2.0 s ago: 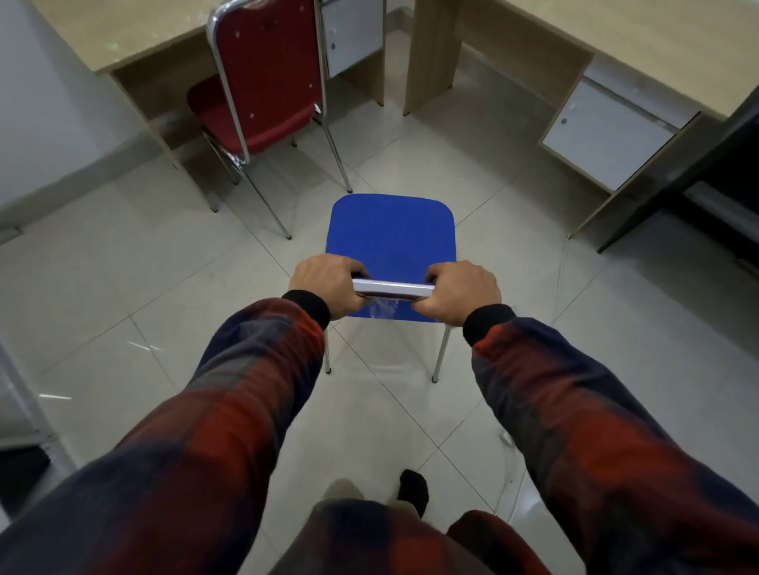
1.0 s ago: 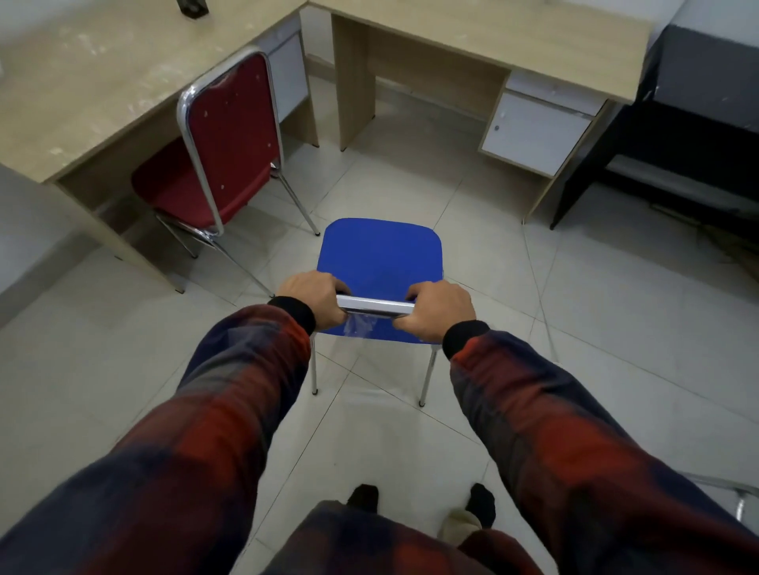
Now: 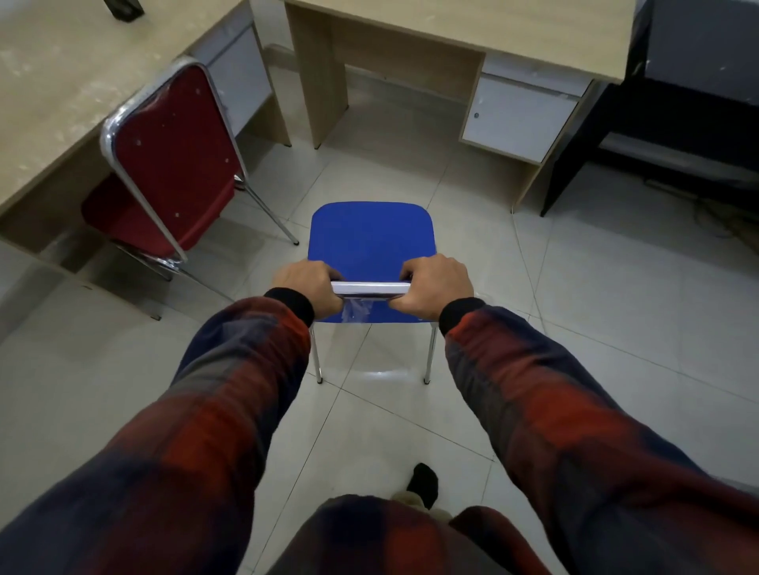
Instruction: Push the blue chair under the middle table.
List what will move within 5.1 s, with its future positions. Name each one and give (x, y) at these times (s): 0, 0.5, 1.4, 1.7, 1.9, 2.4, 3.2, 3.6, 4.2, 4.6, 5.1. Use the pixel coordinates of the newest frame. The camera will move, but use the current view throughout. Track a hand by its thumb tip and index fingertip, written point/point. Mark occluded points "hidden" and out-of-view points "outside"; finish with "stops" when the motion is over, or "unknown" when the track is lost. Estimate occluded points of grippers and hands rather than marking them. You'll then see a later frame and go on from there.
blue padded chair with chrome frame: (371, 264) (390, 257) (371, 243) (377, 234) (372, 224) (348, 194) (317, 156) (330, 139) (353, 118) (380, 98) (403, 86)
left hand: (335, 294)/(343, 286) (366, 291)/(368, 285) (336, 270)/(337, 260) (360, 258)/(359, 248) (359, 245)/(357, 238) (323, 215)/(321, 208) (289, 176)/(293, 169) (315, 159)/(316, 154) (347, 138)/(346, 135) (362, 116)/(362, 115) (399, 83)/(392, 110)
right hand: (390, 293)/(403, 283) (420, 285)/(429, 274) (383, 277)/(396, 269) (408, 262)/(418, 256) (406, 246)/(416, 240) (366, 217)/(379, 209) (334, 184)/(347, 178) (356, 165)/(368, 160) (384, 141)/(395, 137) (399, 116)/(409, 113) (421, 113)/(432, 109)

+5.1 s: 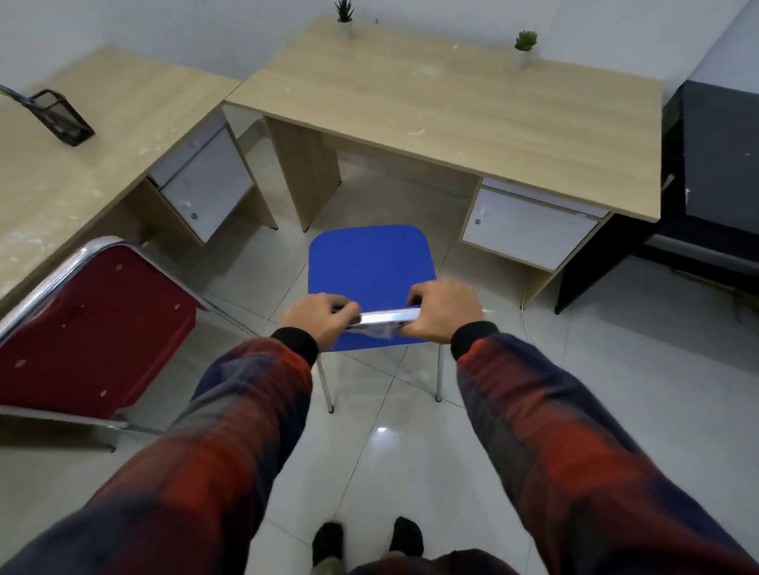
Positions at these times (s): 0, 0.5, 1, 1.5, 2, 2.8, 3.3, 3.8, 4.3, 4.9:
blue padded chair with chrome frame: (372, 289) (349, 262) (299, 237) (285, 233) (328, 223) (340, 189) (302, 176) (301, 168) (330, 134) (348, 143)
left hand: (363, 304)/(359, 315) (330, 265)/(316, 286) (271, 234)/(265, 246) (276, 233)/(263, 250) (324, 260)/(318, 243) (329, 216)/(323, 209) (278, 199)/(275, 191) (283, 190)/(284, 182) (316, 145)/(312, 138) (347, 156)/(344, 150)
right hand: (398, 323)/(413, 310) (367, 295)/(386, 286) (306, 273)/(324, 267) (307, 273)/(325, 271) (359, 261)/(370, 251) (364, 218)/(375, 209) (306, 206)/(327, 202) (311, 198)/(335, 198) (343, 157)/(360, 155) (378, 169)/(392, 163)

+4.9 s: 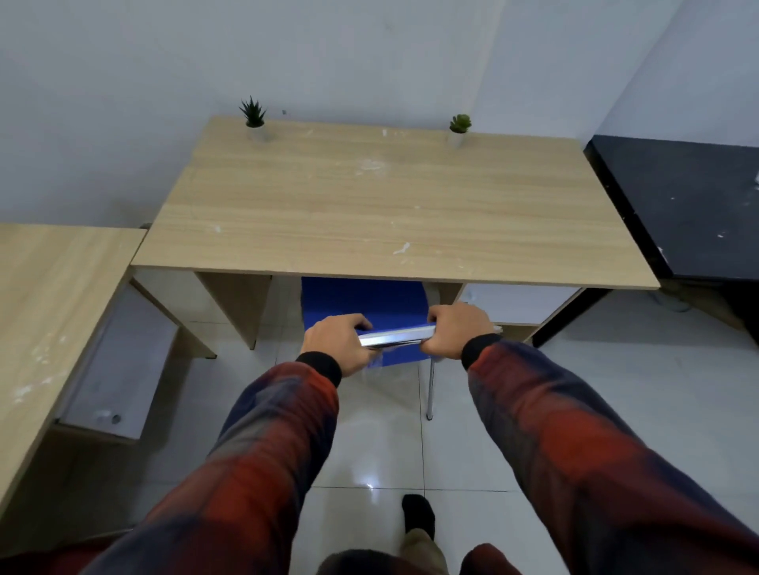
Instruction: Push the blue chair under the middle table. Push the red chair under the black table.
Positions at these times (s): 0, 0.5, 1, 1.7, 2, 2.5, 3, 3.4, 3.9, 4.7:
blue padded chair with chrome frame: (372, 320) (380, 342) (375, 327) (351, 317) (348, 316) (339, 322) (341, 325) (341, 325) (339, 327) (336, 329)
left hand: (387, 346)/(370, 331) (385, 393)/(371, 376) (402, 355)/(382, 344) (339, 325)/(326, 315) (331, 327)/(318, 315) (313, 342)/(296, 330) (319, 347)/(299, 337) (315, 355)/(299, 335) (330, 382)/(292, 328) (411, 526)/(391, 484)
right hand: (424, 344)/(430, 326) (430, 389)/(444, 369) (424, 347)/(445, 331) (374, 330)/(386, 317) (368, 329)/(372, 314) (346, 346)/(358, 324) (344, 356)/(360, 334) (349, 360)/(357, 338) (366, 379)/(376, 333) (459, 517)/(458, 467)

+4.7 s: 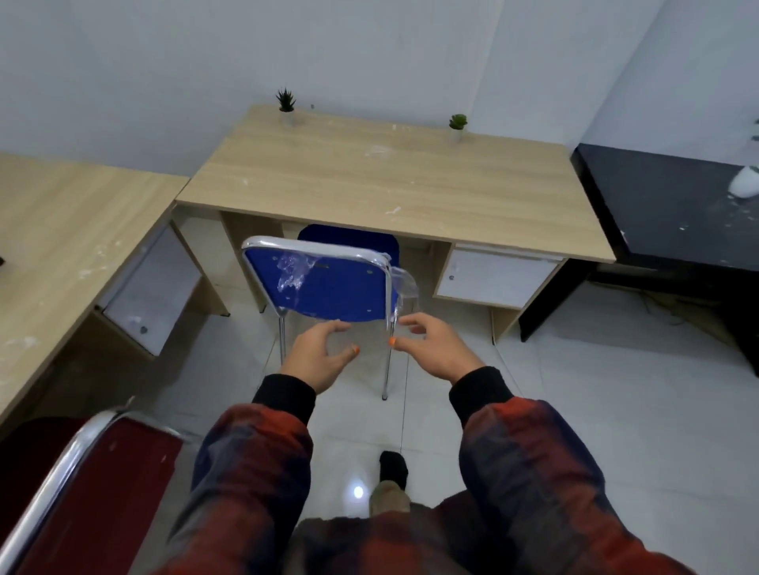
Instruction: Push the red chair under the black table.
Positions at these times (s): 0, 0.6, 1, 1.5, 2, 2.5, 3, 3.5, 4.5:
left hand: (356, 346)/(347, 325) (382, 483)/(372, 448) outside outside outside unknown
right hand: (389, 337)/(398, 317) (414, 484)/(423, 441) outside outside outside unknown

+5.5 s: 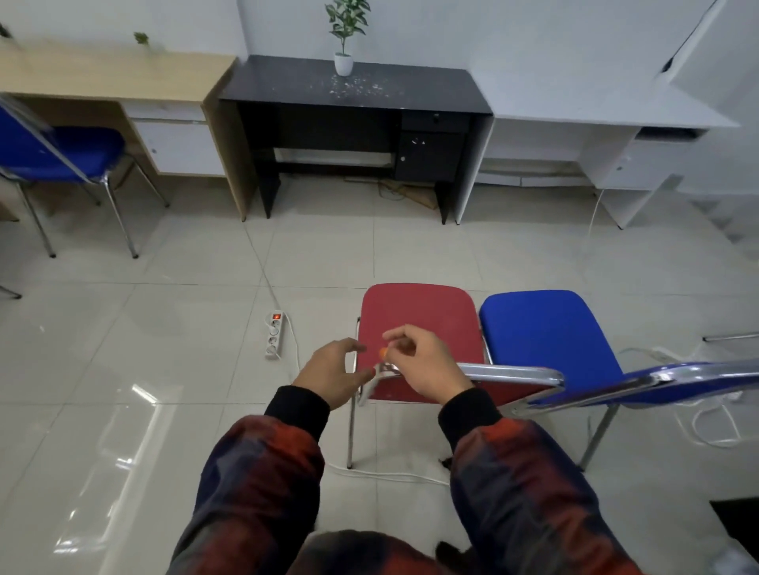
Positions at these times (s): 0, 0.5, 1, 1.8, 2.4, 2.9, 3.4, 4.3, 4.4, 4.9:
red padded chair with chrome frame: (427, 350) (417, 343) (410, 349) (406, 336) (390, 328) (395, 325) (383, 319) (382, 305) (378, 303) (366, 285)
left hand: (372, 367)/(365, 343) (426, 377)/(430, 368) (434, 378)/(422, 367) (426, 356)/(427, 346) (393, 340)/(391, 331) (426, 342)/(408, 334) (396, 320)/(377, 309) (384, 287)/(376, 280) (372, 283)/(367, 275) (350, 256)/(342, 249)
right hand: (383, 350)/(382, 339) (499, 382)/(492, 366) (482, 380)/(484, 368) (480, 354)/(482, 346) (445, 340)/(449, 335) (453, 332)/(454, 327) (424, 321)/(431, 318) (418, 287)/(425, 285) (409, 284)/(417, 281) (383, 257)/(390, 257)

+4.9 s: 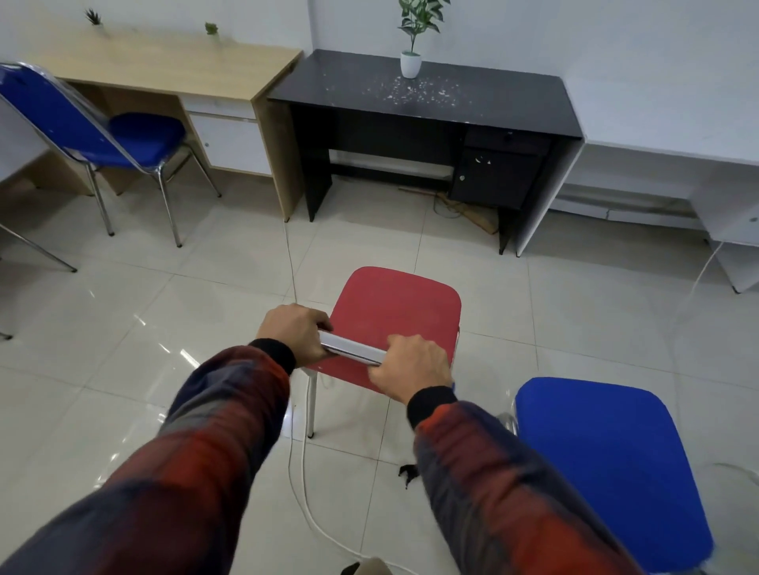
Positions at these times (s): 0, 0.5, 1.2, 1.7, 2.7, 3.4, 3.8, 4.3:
red padded chair with chrome frame: (388, 331) (386, 302) (426, 279) (444, 274) (389, 228) (395, 217) (400, 204) (425, 194)
left hand: (335, 345)/(330, 331) (359, 322)/(350, 309) (417, 309)/(413, 299) (429, 294)/(422, 292) (354, 237)/(353, 234) (382, 233)/(379, 233) (370, 220)/(367, 218) (411, 203)/(408, 205)
right hand: (374, 361)/(388, 356) (393, 338)/(409, 337) (454, 313)/(458, 306) (474, 300)/(475, 294) (394, 247)/(404, 246) (419, 239)/(426, 239) (404, 223)/(417, 226) (450, 205)/(453, 204)

